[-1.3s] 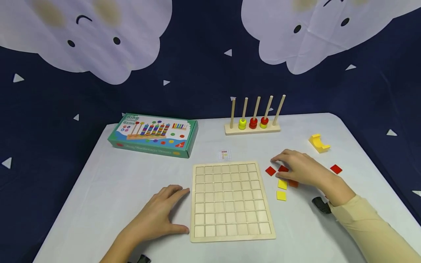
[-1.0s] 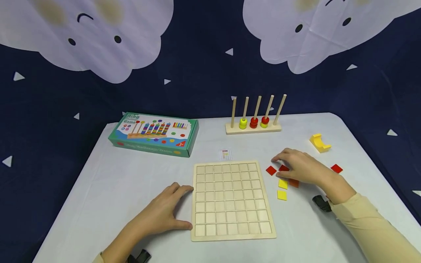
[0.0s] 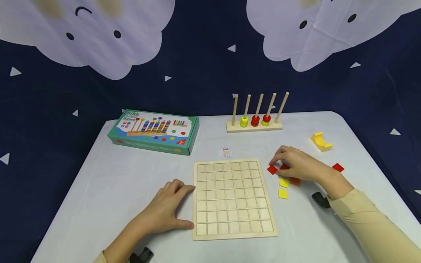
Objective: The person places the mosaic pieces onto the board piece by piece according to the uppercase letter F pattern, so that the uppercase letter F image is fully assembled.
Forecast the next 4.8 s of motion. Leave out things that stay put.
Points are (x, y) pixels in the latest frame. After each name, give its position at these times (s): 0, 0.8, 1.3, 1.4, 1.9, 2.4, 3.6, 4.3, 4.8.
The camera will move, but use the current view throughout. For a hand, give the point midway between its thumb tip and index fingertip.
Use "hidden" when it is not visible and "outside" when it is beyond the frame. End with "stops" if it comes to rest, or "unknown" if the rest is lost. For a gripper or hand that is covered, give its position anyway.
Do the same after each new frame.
red square mosaic tile: (272, 169) (264, 168) (243, 173) (240, 174) (225, 176) (219, 176) stops
right hand: (274, 171) (267, 171) (246, 176) (243, 176) (228, 177) (222, 177) (222, 177) (250, 168) (276, 162)

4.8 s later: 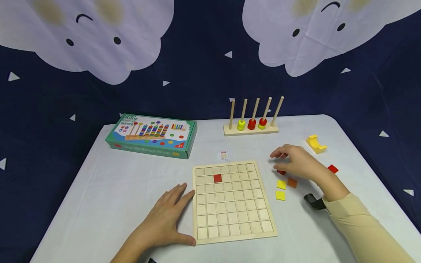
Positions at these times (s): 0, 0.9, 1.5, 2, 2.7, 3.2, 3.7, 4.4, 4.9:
red square mosaic tile: (282, 172) (281, 169) (277, 168) (277, 168) (273, 166) (261, 169) (247, 174) (231, 178) (228, 178)
right hand: (273, 164) (281, 172) (277, 170) (281, 171) (277, 169) (265, 171) (251, 175) (235, 179) (232, 179)

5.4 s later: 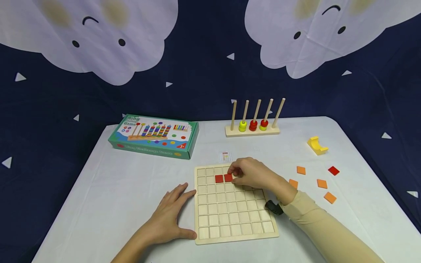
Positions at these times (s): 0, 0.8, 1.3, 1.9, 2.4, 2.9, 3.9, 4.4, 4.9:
right hand: (232, 179) (232, 180) (231, 179) (232, 179) (244, 174) (268, 165) (307, 166) (334, 171) (339, 172)

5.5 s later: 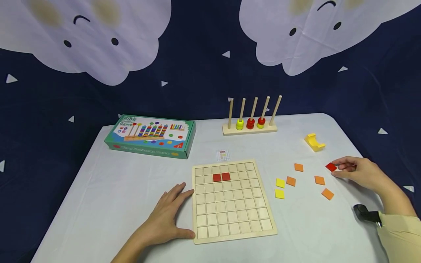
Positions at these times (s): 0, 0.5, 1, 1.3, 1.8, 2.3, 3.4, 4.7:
red square mosaic tile: (331, 167) (330, 167) (330, 167) (329, 166) (311, 159) (287, 156) (252, 167) (236, 175)
right hand: (336, 169) (334, 169) (336, 170) (335, 168) (315, 161) (291, 158) (255, 168) (240, 176)

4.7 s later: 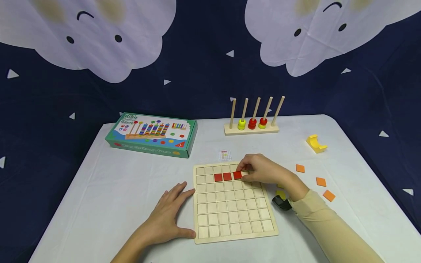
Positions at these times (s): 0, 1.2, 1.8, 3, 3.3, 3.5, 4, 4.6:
right hand: (241, 176) (239, 177) (239, 177) (289, 163) (296, 165) (298, 167) (302, 169) (302, 170)

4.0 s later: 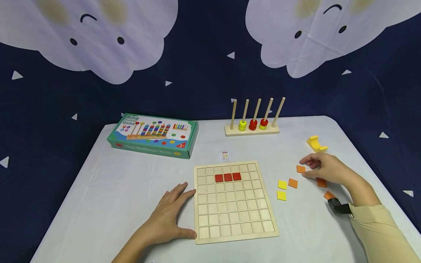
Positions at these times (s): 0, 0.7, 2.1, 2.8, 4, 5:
orange square mosaic tile: (301, 169) (299, 168) (289, 165) (263, 166) (224, 184) (221, 186)
right hand: (302, 170) (302, 171) (293, 168) (266, 169) (228, 186) (225, 187)

